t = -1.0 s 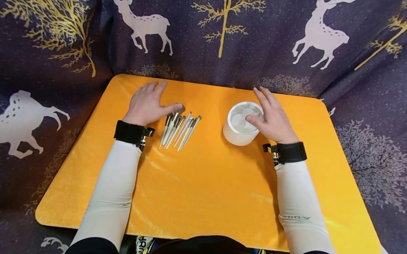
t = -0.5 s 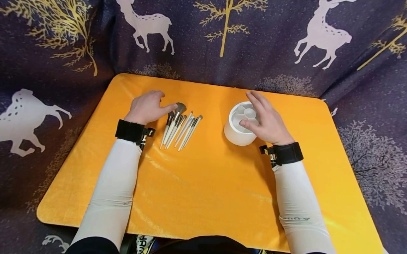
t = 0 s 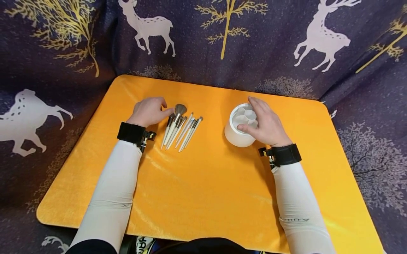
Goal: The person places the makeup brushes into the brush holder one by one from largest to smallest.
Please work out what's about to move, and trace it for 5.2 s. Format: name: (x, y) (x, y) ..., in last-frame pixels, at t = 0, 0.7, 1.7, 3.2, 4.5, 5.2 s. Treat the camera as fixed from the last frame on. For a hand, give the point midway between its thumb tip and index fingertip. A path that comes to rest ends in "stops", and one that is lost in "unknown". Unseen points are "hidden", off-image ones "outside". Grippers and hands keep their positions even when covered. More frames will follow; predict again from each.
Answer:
left hand: (169, 109) (172, 112) (175, 117) (176, 122) (178, 121) (177, 119)

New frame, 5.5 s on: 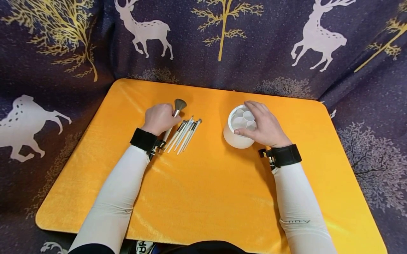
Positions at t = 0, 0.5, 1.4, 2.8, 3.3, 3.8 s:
large fluffy powder brush: (174, 119) (176, 116) (178, 107) (186, 101) (193, 99) (201, 97)
left hand: (173, 117) (175, 112) (177, 103) (186, 99) (192, 95) (200, 93)

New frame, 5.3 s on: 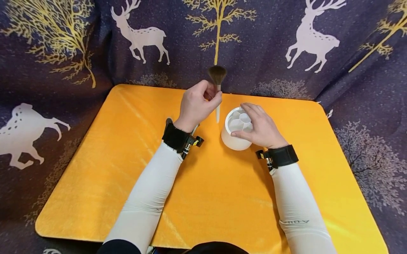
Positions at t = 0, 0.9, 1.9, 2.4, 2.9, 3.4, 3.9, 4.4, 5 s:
large fluffy powder brush: (218, 94) (227, 94) (234, 103) (238, 114) stops
left hand: (217, 93) (227, 93) (234, 102) (231, 97) (218, 94) (207, 95) (194, 95) (176, 100) (168, 108)

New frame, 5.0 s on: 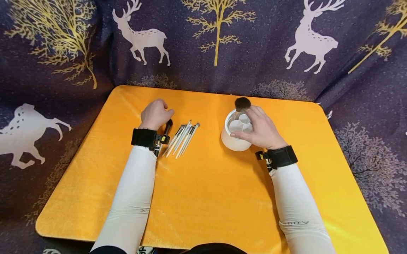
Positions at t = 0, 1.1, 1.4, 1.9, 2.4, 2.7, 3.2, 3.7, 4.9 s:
medium angled makeup brush: (165, 135) (165, 135) (165, 135) (165, 136) (165, 135) (165, 135) (166, 134) (167, 131) (169, 121)
left hand: (168, 109) (166, 127) (166, 128) (166, 132) (165, 132) (165, 132) (167, 130) (167, 126) (166, 114)

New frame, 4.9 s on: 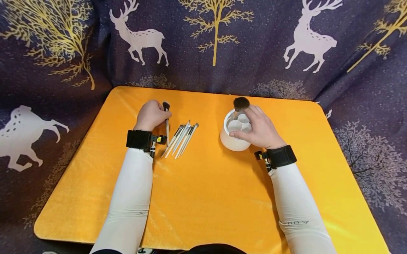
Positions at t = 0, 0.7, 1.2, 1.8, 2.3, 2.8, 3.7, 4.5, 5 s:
medium angled makeup brush: (167, 122) (172, 116) (178, 108) (182, 105) (184, 105) (188, 103) (199, 101) (209, 102) (214, 103)
left hand: (165, 114) (168, 105) (174, 99) (178, 97) (181, 98) (186, 96) (197, 97) (206, 99) (211, 101)

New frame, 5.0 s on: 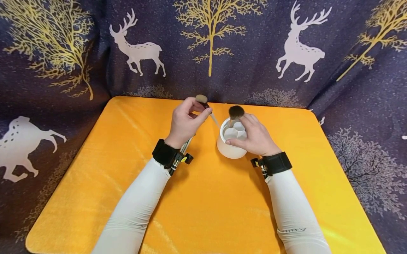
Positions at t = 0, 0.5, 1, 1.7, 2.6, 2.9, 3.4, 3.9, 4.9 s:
medium angled makeup brush: (209, 111) (214, 114) (217, 115) (225, 128) stops
left hand: (207, 109) (210, 110) (213, 112) (222, 115) (204, 105) (199, 105) (189, 104) (179, 106) (175, 129)

